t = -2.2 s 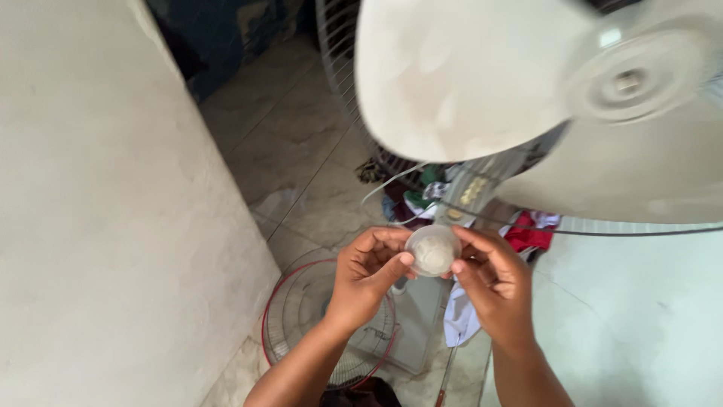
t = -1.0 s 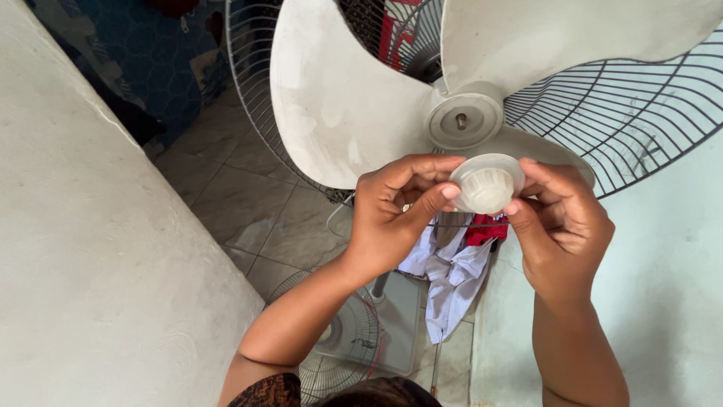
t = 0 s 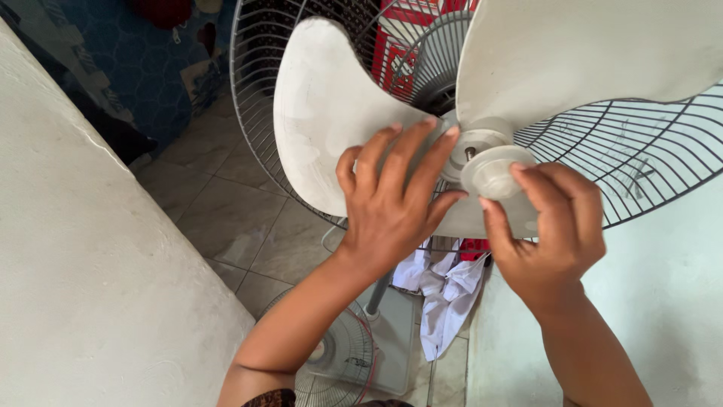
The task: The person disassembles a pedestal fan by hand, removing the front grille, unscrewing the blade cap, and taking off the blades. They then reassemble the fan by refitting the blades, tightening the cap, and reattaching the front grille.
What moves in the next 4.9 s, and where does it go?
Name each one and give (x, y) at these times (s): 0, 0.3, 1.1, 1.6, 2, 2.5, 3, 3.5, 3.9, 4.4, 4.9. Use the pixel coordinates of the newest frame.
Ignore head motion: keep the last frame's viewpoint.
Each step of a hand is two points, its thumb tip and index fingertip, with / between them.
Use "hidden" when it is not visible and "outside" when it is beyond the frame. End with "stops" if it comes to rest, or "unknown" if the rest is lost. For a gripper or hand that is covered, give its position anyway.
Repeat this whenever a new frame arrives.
white round plastic blade cap: (497, 174) (476, 173) (477, 171) (474, 171) (476, 176) (476, 172) (475, 163) (476, 159) (477, 166) stops
left hand: (461, 186)/(448, 131) (449, 167)/(447, 120) (452, 169)/(449, 123) (448, 183)/(445, 135) (450, 181)/(449, 150) (460, 172)/(461, 159) (441, 171)/(461, 123) (451, 172)/(462, 125) (449, 175)/(464, 138) (448, 177)/(466, 139) (458, 178)/(468, 145)
right hand: (491, 192)/(519, 171) (470, 188)/(495, 168) (469, 187)/(492, 165) (481, 186)/(468, 168) (453, 200)/(460, 170) (488, 189)/(466, 172) (467, 183)/(474, 161) (463, 182)/(479, 165) (465, 197)/(483, 172) (463, 201)/(489, 176) (475, 196)/(487, 166)

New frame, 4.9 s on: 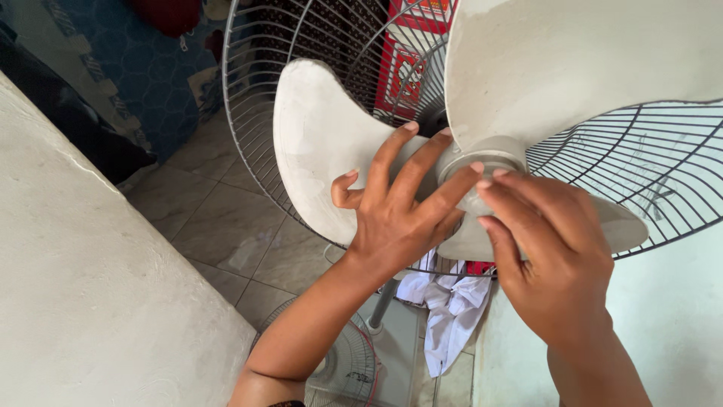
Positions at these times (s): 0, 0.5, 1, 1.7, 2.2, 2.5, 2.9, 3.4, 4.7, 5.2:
left hand: (464, 198)/(475, 166) (459, 197)/(471, 170) (459, 199)/(466, 176) (461, 199)/(471, 171) (456, 201)/(469, 169) (461, 194)/(467, 168) (459, 200)/(467, 171) (472, 195)/(466, 144) stops
right hand: (482, 220)/(495, 191) (483, 220)/(494, 187) (480, 217)/(494, 189) (459, 211)/(507, 187) (469, 222)/(518, 200) (469, 209)/(491, 191) (455, 209)/(506, 191) (479, 207)/(488, 179) (470, 215)/(489, 188) (477, 220)/(493, 196)

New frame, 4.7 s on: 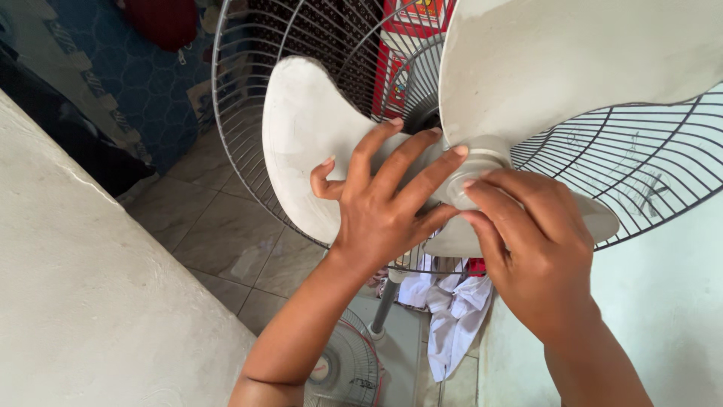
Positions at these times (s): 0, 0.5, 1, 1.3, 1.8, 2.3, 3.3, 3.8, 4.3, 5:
left hand: (462, 198)/(460, 151) (458, 199)/(457, 151) (457, 198)/(456, 152) (450, 195)/(453, 150) (451, 194)/(451, 148) (458, 197)/(457, 149) (454, 198)/(445, 157) (453, 199)/(447, 164) (457, 197)/(449, 161) (460, 198)/(452, 156)
right hand: (463, 216)/(479, 189) (470, 221)/(483, 197) (459, 221)/(497, 191) (462, 208)/(471, 188) (469, 214)/(472, 188) (461, 221)/(484, 188) (460, 218)/(477, 192) (474, 213)/(468, 182) (466, 211)/(470, 182) (458, 205)/(467, 170)

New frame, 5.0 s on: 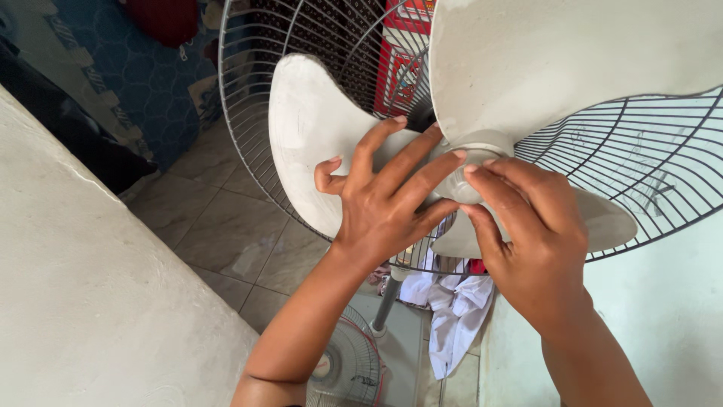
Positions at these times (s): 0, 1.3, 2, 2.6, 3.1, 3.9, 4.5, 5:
left hand: (464, 196)/(457, 155) (463, 195)/(439, 160) (462, 198)/(446, 152) stops
right hand: (463, 204)/(473, 168) (462, 217)/(499, 179) (458, 218)/(505, 180) (463, 213)/(499, 182) (472, 206)/(481, 182) (468, 206)/(475, 182) (452, 200)/(494, 173) (469, 198)/(471, 178)

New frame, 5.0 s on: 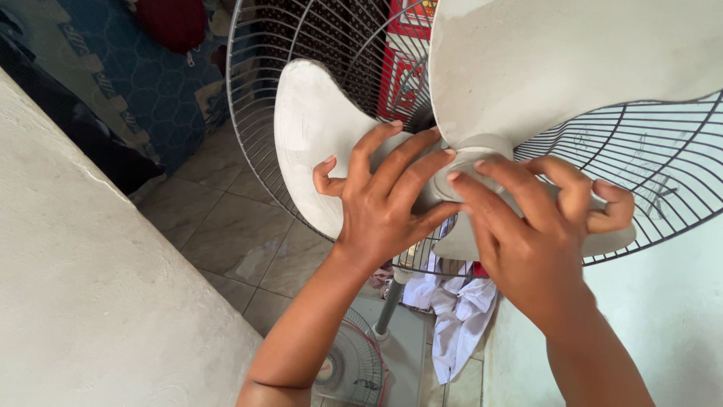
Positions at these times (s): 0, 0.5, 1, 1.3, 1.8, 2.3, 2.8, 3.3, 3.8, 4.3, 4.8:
white three-blade fan propeller: (472, 167) (475, 169) (468, 170) (464, 171) (465, 176) (467, 176) (471, 176) (462, 173) (473, 176) (471, 175) (461, 177)
left hand: (460, 199)/(447, 154) (459, 200)/(449, 157) (454, 201)/(436, 152) (441, 199)/(429, 146) (440, 212)/(433, 151) (444, 212)/(432, 153) (439, 205)/(438, 146) (436, 211)/(431, 146) (436, 215)/(436, 149) (431, 212)/(438, 150) (445, 210)/(425, 151)
right hand: (469, 199)/(471, 180) (449, 203)/(493, 171) (444, 204)/(488, 167) (450, 199)/(465, 170) (465, 198)/(456, 181) (443, 214)/(489, 173) (466, 200)/(476, 172) (463, 190)/(463, 172) (452, 209)/(520, 198) (444, 187)/(505, 191) (447, 192)/(496, 200)

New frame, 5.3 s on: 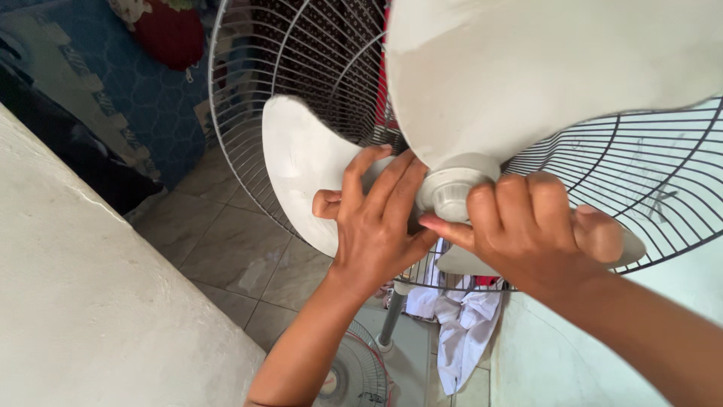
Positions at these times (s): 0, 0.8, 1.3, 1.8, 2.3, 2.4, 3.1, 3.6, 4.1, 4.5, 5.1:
left hand: (427, 220)/(422, 159) (431, 223)/(427, 161) (429, 223)/(429, 161) (423, 221)/(427, 157) (433, 218)/(425, 160) (432, 220)/(428, 159) (417, 221)/(418, 157) (356, 218)/(296, 169) (311, 217)/(260, 186) (312, 222)/(259, 193) (277, 258)/(232, 233)
right hand: (438, 210)/(505, 214) (452, 200)/(505, 210) (444, 205)/(507, 217) (440, 203)/(503, 203) (435, 203)/(501, 206) (439, 201)/(501, 203) (430, 207)/(493, 207) (548, 242)/(582, 217) (561, 245)/(571, 228) (569, 253)/(587, 232) (492, 309)/(497, 294)

